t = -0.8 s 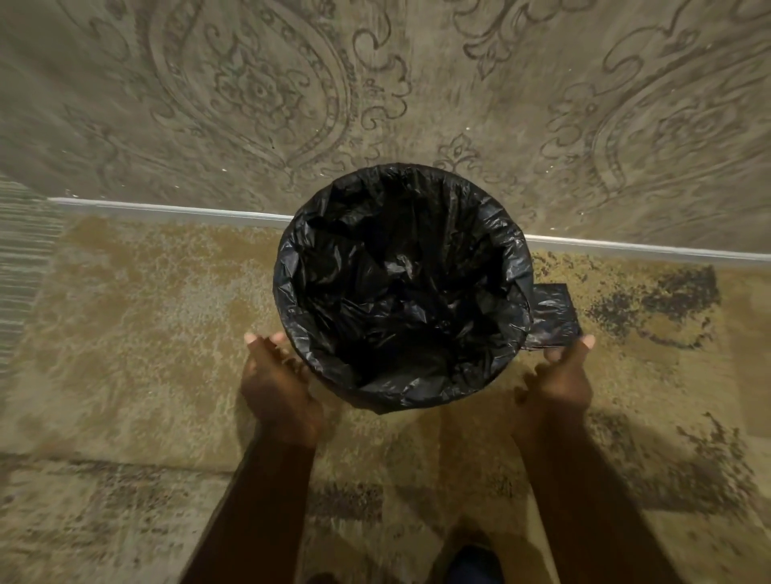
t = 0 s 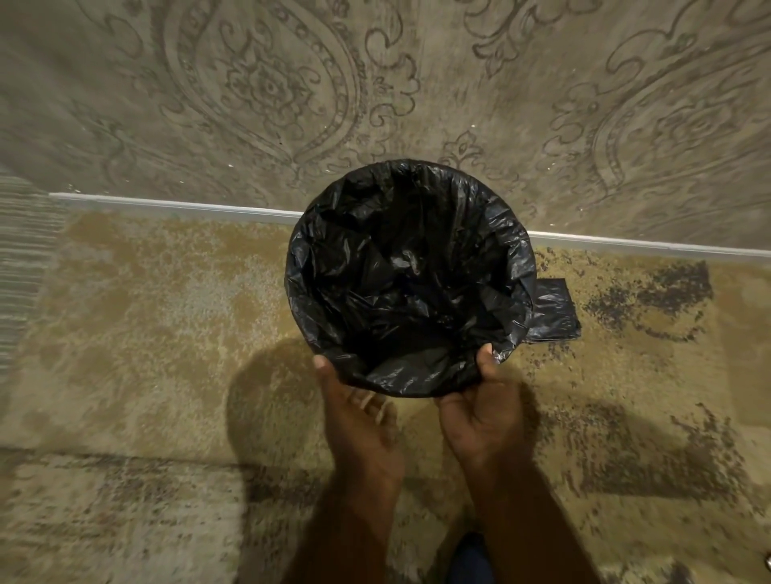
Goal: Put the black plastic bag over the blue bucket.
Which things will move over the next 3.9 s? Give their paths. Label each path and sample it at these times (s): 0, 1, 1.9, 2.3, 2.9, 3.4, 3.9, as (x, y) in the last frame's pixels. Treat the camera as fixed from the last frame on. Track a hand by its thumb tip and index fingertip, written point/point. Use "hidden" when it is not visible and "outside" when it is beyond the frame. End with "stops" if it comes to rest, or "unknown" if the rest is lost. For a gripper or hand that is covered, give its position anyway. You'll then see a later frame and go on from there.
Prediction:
bucket lined with black plastic bag: (411, 278) (412, 279) (225, 244) (62, 219) (7, 221) outside outside
left hand: (323, 354)/(360, 356) (321, 293)/(314, 300) (50, 298)/(61, 279) outside outside outside outside
right hand: (476, 341)/(456, 326) (484, 331)/(481, 345) (357, 325)/(341, 324) (175, 285)/(159, 283) (102, 268)/(89, 264) (91, 273)/(98, 277) outside/(9, 214)

